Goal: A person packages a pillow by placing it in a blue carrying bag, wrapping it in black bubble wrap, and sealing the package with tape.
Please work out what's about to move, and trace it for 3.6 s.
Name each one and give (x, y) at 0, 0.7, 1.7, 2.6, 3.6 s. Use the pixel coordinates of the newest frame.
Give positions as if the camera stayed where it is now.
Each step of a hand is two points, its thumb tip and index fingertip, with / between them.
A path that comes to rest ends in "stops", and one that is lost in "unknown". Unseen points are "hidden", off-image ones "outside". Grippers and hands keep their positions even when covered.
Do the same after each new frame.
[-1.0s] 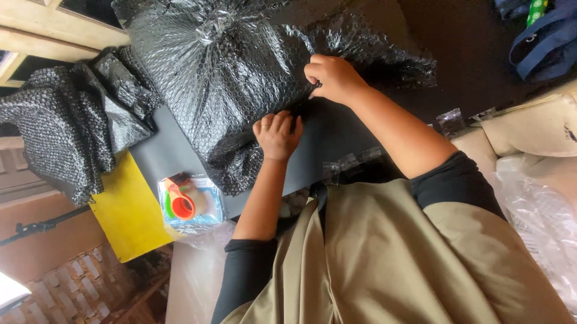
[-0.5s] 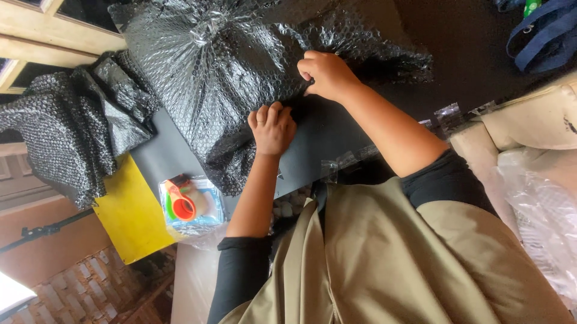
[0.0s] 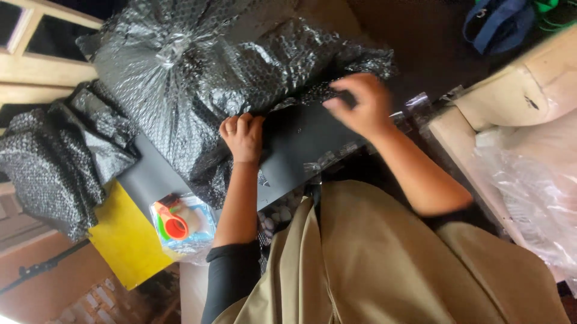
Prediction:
black bubble wrap around the pillow package: (221, 83) (214, 83) (215, 81) (215, 70) (218, 77)
small strip of clear tape: (417, 104) (383, 113) (270, 110) hidden hidden
left hand: (261, 116)/(260, 120) (259, 116)/(259, 121) (265, 119)/(258, 120) (222, 161)/(216, 153) (213, 189)/(200, 181)
right hand: (327, 100)/(333, 85) (381, 123)/(378, 126) (273, 109)/(278, 105) (271, 112)/(260, 103) (230, 164)/(225, 168)

